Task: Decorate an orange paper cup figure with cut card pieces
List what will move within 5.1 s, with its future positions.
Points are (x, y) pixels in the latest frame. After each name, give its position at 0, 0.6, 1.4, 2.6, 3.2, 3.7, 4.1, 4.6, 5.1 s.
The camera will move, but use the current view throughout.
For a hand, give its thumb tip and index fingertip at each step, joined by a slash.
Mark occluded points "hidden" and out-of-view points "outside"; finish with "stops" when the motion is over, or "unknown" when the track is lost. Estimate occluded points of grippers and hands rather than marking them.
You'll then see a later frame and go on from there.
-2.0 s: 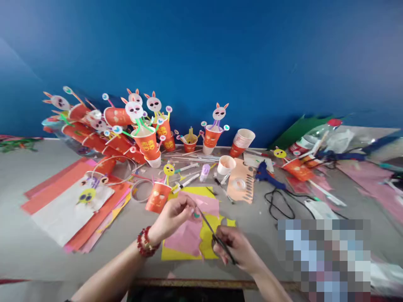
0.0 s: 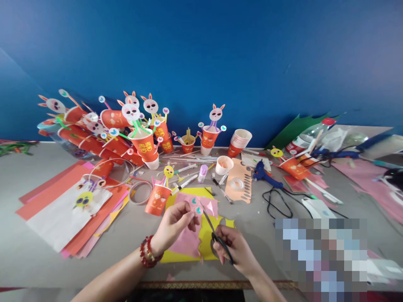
small pink card piece with teal heart: (194, 201) (195, 201) (198, 201) (202, 205) (204, 209) (204, 210) (204, 212) (204, 214) (203, 215)
right hand: (210, 243)/(223, 244) (211, 242)/(223, 246) (212, 246)/(225, 247) (209, 251)/(222, 249) stops

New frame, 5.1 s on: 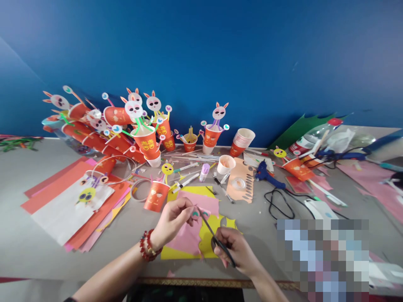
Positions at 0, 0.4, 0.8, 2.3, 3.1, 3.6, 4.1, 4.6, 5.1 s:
left hand: (196, 206)/(195, 216) (199, 211)/(195, 222) (201, 214)/(197, 225) (200, 213)/(196, 223) (199, 211)/(193, 221) (201, 213)/(195, 224) (201, 213)/(195, 223) stops

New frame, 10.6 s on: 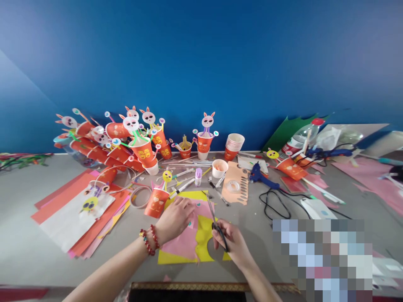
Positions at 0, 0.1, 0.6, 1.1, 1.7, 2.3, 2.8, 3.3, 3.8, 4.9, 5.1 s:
black-handled scissors: (215, 224) (215, 224) (221, 220) (216, 214) (214, 214) (198, 232) (198, 232) (199, 231) (200, 232) (203, 234) (203, 234)
small pink card piece with teal heart: (190, 224) (190, 224) (197, 224) (195, 216) (196, 220) (190, 212) stops
left hand: (191, 215)/(196, 212) (190, 213)/(195, 214) (189, 209)/(191, 213) (185, 206)/(187, 209) (197, 223)/(188, 225) (190, 213)/(184, 220) (190, 215)/(184, 221) (190, 215)/(185, 220) (190, 216)/(184, 220) (188, 213)/(183, 218) (188, 213)/(183, 218)
right hand: (209, 230)/(217, 237) (209, 230)/(217, 238) (209, 230)/(214, 229) (201, 217)/(207, 215) (197, 220)/(204, 218) (193, 240)/(199, 244) (193, 239)/(201, 243) (194, 239)/(200, 244) (195, 240)/(202, 245) (197, 241)/(210, 246) (197, 241)/(210, 246)

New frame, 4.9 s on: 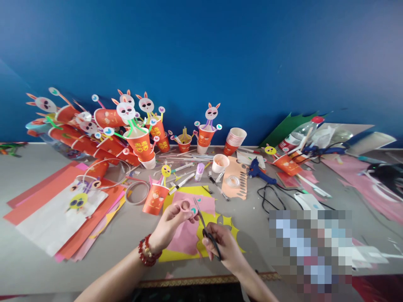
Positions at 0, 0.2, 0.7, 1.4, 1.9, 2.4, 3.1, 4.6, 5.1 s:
left hand: (192, 211)/(186, 216) (192, 210)/(186, 216) (192, 210)/(187, 215) (189, 208)/(187, 208) (189, 208)/(191, 205) (189, 206)/(189, 211) (188, 205)/(186, 211) (193, 210)/(192, 214) (191, 210)/(190, 214)
right hand: (202, 239)/(212, 241) (201, 239)/(213, 242) (201, 240)/(214, 242) (201, 241)/(216, 243) (202, 243)/(216, 244) (202, 243)/(218, 244) (202, 245)/(220, 245) (202, 246)/(219, 246) (201, 247)/(216, 245)

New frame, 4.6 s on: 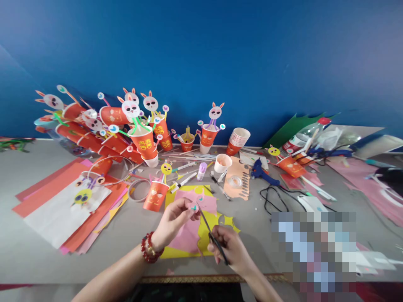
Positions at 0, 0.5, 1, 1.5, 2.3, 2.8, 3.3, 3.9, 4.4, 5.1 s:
black-handled scissors: (212, 235) (209, 233) (208, 230) (206, 228) (207, 229) (209, 230) (209, 231) stops
right hand: (203, 245)/(220, 245) (202, 245)/(217, 244) (205, 241)/(213, 241) (205, 240)/(211, 240) (206, 240)/(213, 241) (207, 242)/(217, 242) (207, 242)/(217, 242) (206, 241)/(218, 241) stops

